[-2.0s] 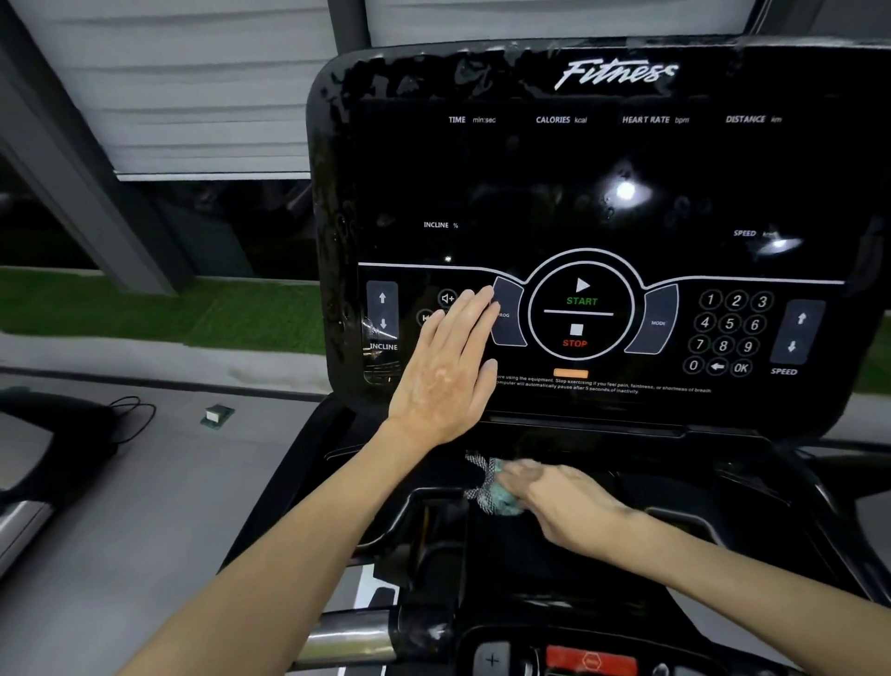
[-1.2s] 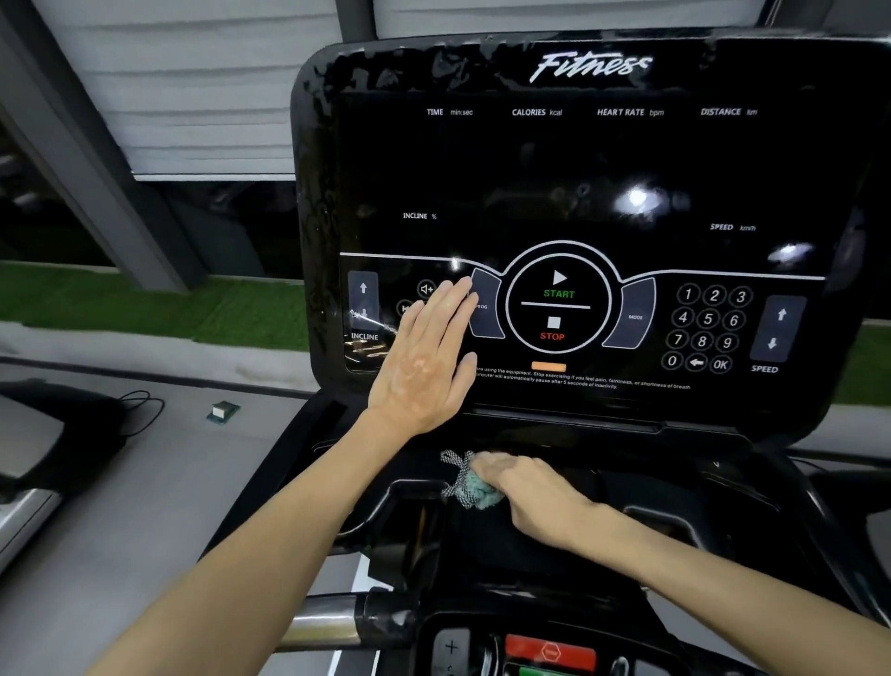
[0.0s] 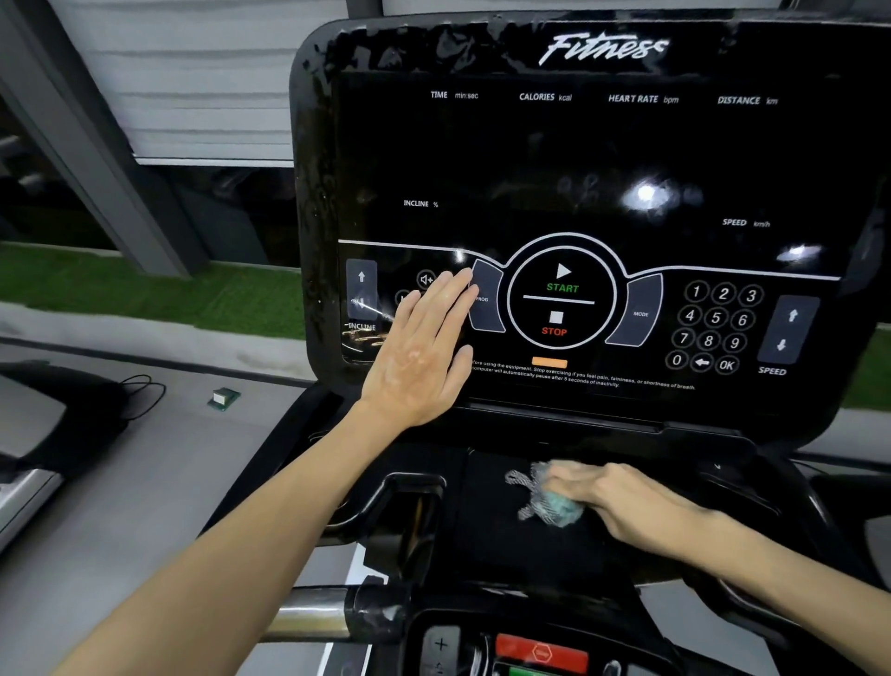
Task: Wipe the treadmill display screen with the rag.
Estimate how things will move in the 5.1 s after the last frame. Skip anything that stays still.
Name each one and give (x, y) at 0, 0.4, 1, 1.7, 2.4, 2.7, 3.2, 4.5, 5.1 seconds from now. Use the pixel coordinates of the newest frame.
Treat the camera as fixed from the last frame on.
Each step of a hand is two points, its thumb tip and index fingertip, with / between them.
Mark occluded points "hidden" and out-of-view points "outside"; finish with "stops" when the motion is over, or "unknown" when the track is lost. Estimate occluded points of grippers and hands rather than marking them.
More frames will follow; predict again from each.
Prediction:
teal cleaning rag: (550, 498) (535, 490) (548, 546) (480, 493) (529, 481) (477, 525) (483, 535) (542, 484) (570, 550)
left hand: (462, 343)/(464, 286) (464, 344)/(465, 286) (462, 343)/(464, 285) (462, 345)/(464, 287) (462, 345)/(464, 287) (460, 343)/(462, 286) (463, 343)/(465, 286) (583, 344)/(596, 281) (582, 344)/(597, 281)
right hand: (591, 494)/(545, 496) (578, 489)/(525, 476) (577, 540)/(534, 543) (509, 500)/(471, 483) (545, 485)/(522, 461) (496, 524)/(466, 505) (495, 542)/(470, 519) (563, 485)/(531, 462) (590, 549)/(566, 551)

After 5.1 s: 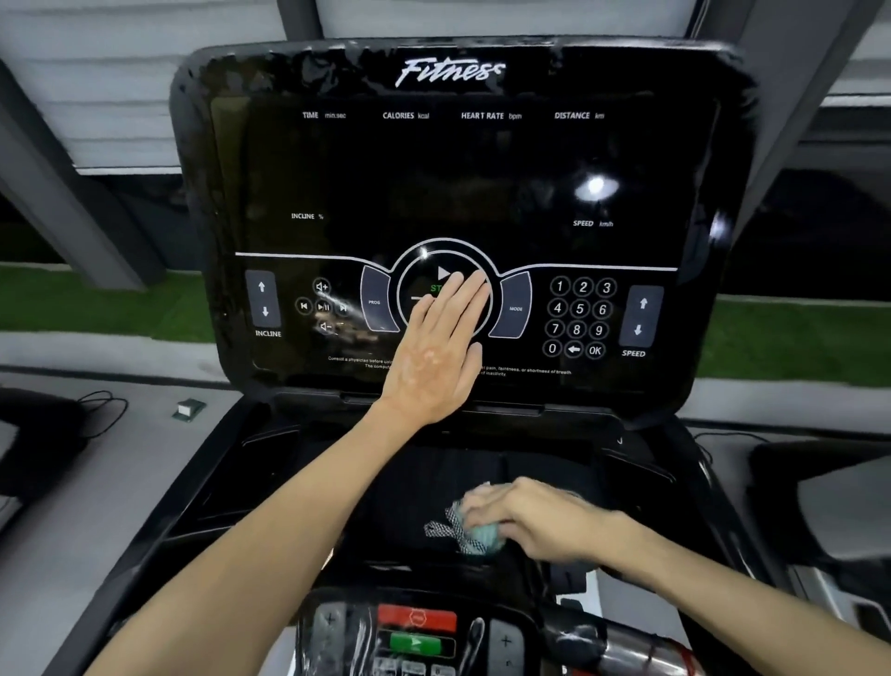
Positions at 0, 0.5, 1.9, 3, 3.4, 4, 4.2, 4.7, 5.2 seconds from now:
teal cleaning rag: (472, 528) (464, 475) (418, 526) (515, 472) (467, 491) (510, 506) (565, 494) (568, 485) (488, 503)
left hand: (470, 339)/(477, 281) (470, 340)/(477, 284) (471, 341)/(476, 283) (473, 339)/(478, 281) (473, 340)/(477, 281) (471, 342)/(477, 283) (473, 339)/(477, 282) (521, 369)/(538, 315) (521, 372)/(534, 318)
right hand: (489, 525)/(468, 529) (482, 479)/(456, 470) (434, 512)/(405, 518) (537, 483)/(510, 456) (473, 496)/(463, 493) (525, 495)/(503, 506) (572, 483)/(553, 476) (578, 482)/(547, 458) (474, 507)/(479, 494)

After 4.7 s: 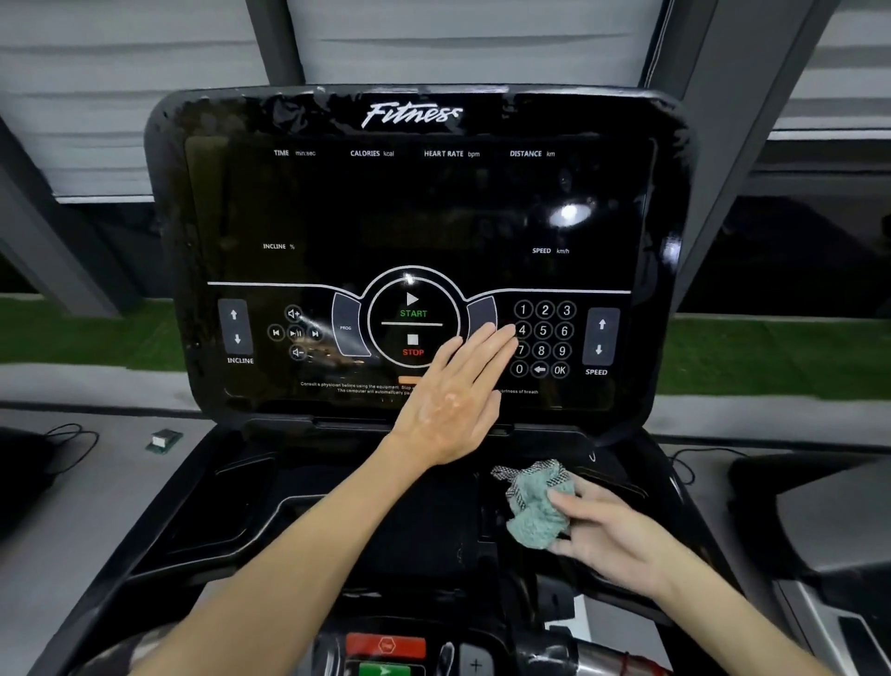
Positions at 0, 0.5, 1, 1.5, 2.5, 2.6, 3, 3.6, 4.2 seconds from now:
teal cleaning rag: (537, 503) (460, 524) (438, 555) (376, 558) (408, 487) (373, 508) (438, 528) (559, 509) (525, 529)
left hand: (490, 389)/(504, 337) (490, 393)/(501, 339) (488, 391)/(498, 338) (488, 390)/(498, 338) (432, 372)/(438, 317) (431, 372)/(438, 318) (430, 372)/(438, 317) (507, 380)/(518, 324) (507, 383)/(519, 330)
right hand: (544, 499)/(519, 477) (446, 529)/(452, 516) (448, 553)/(412, 534) (373, 549)/(353, 530) (444, 507)/(410, 467) (409, 515)/(367, 481) (466, 524)/(433, 530) (606, 537)/(567, 490) (557, 546)/(523, 510)

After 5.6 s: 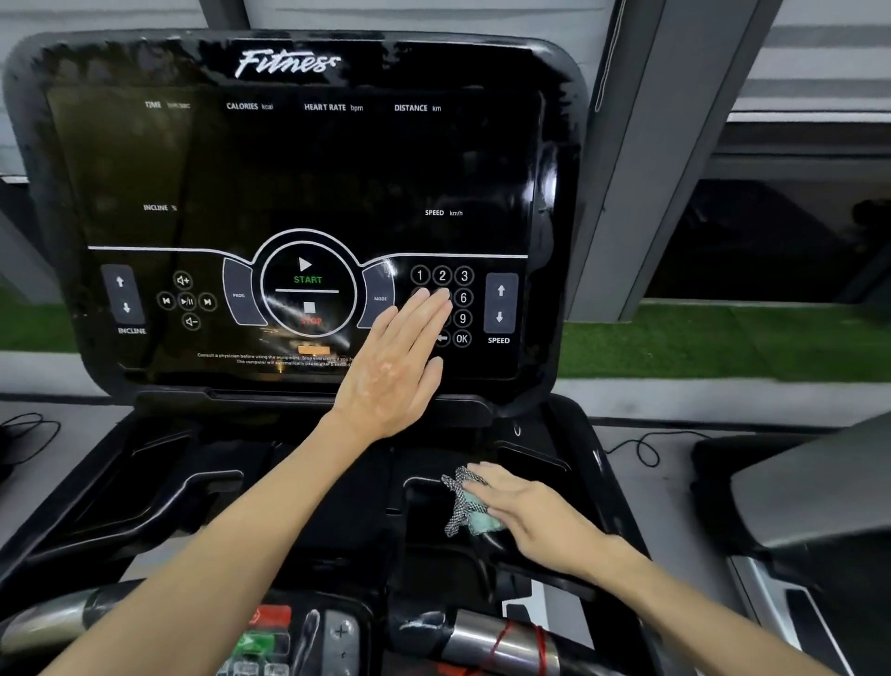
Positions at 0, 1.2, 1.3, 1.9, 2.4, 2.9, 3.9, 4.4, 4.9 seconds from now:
teal cleaning rag: (472, 505) (480, 535) (456, 518) (460, 492) (515, 535) (565, 565) (481, 504) (484, 521) (497, 487)
left hand: (433, 355)/(441, 301) (456, 360)/(460, 303) (456, 361)/(460, 303) (456, 361)/(462, 303) (457, 361)/(461, 305) (457, 362)/(462, 306) (504, 351)/(513, 294) stops
right hand: (494, 501)/(461, 474) (510, 531)/(468, 490) (483, 518)/(441, 476) (473, 486)/(456, 454) (529, 535)/(506, 499) (580, 582)/(556, 534) (499, 498)/(488, 458) (510, 521)/(488, 478) (502, 416)/(496, 404)

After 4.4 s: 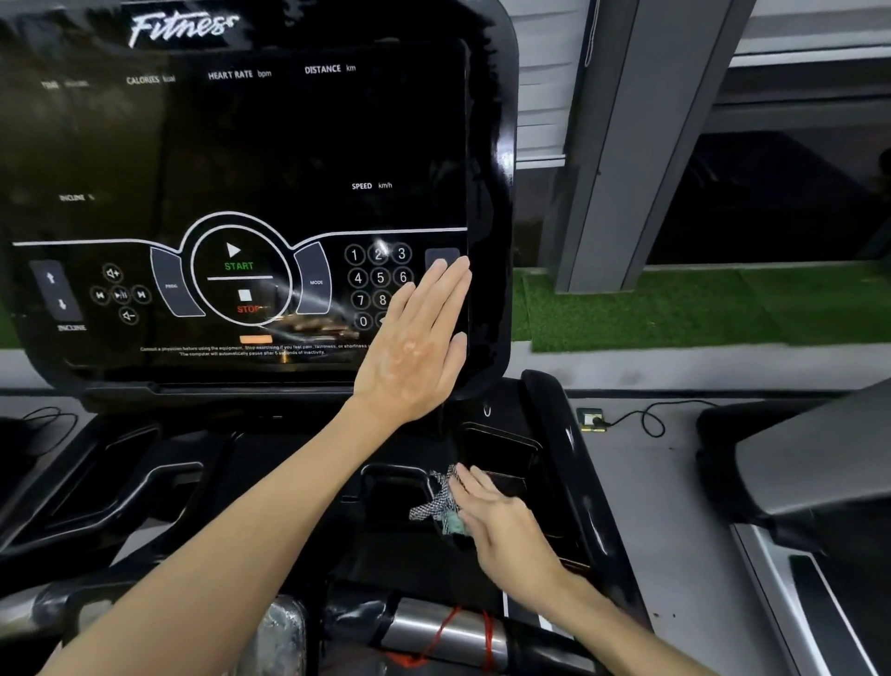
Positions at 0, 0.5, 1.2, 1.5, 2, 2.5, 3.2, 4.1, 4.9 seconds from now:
teal cleaning rag: (444, 505) (461, 470) (480, 431) (488, 433) (503, 437) (503, 398) (554, 462) (563, 448) (551, 459)
left hand: (453, 330)/(456, 270) (454, 330)/(456, 269) (456, 330)/(457, 268) (453, 331)/(457, 269) (457, 329)/(458, 269) (453, 333)/(457, 271) (532, 388)/(552, 349) (532, 405)/(548, 429) (560, 364)/(566, 394)
right hand: (470, 504)/(449, 462) (469, 397)/(465, 384) (496, 425)/(473, 406) (503, 379)/(497, 382) (515, 431)/(491, 407) (503, 390)/(502, 387) (564, 415)/(543, 413) (604, 414)/(567, 427) (626, 397)/(586, 414)

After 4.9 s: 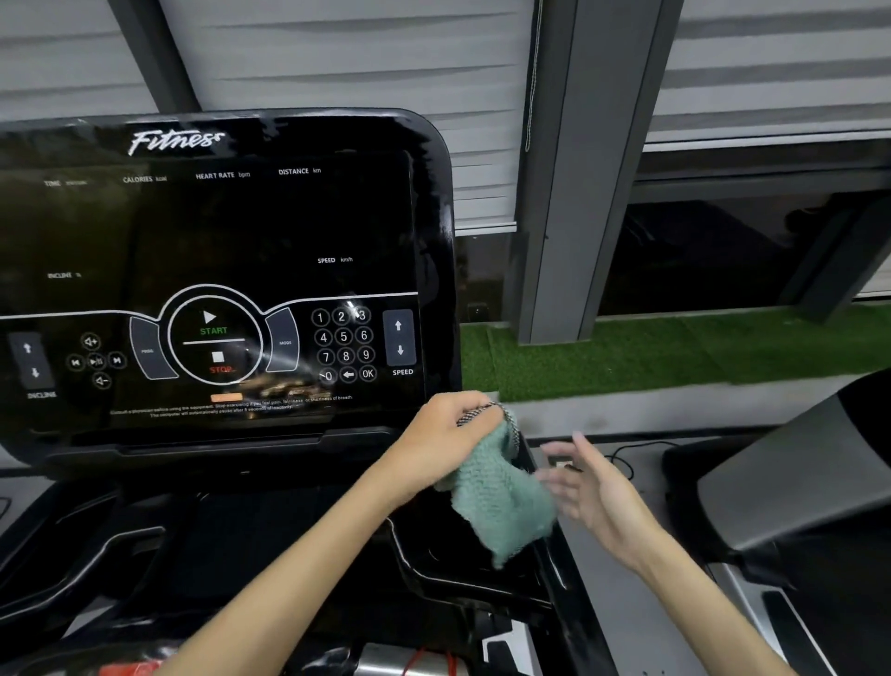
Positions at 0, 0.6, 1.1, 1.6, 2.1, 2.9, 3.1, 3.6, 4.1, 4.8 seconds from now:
teal cleaning rag: (498, 491) (528, 517) (530, 514) (513, 507) (524, 465) (503, 454) (490, 451) (517, 517) (490, 447) (521, 531)
left hand: (502, 405)/(508, 431) (521, 404)/(513, 382) (515, 502)/(509, 464) (488, 485)/(487, 478) (494, 408)/(491, 398) (472, 360)/(460, 303) (473, 360)/(461, 303) (472, 359)/(460, 302) (460, 385)/(447, 329) (458, 384)/(447, 329)
right hand: (563, 432)/(534, 451) (533, 447)/(507, 459) (544, 447)/(520, 469) (527, 503)/(522, 491) (533, 465)/(519, 449) (498, 434)/(506, 422) (484, 434)/(496, 418) (515, 512)/(523, 468) (484, 433)/(493, 414) (523, 531)/(532, 483)

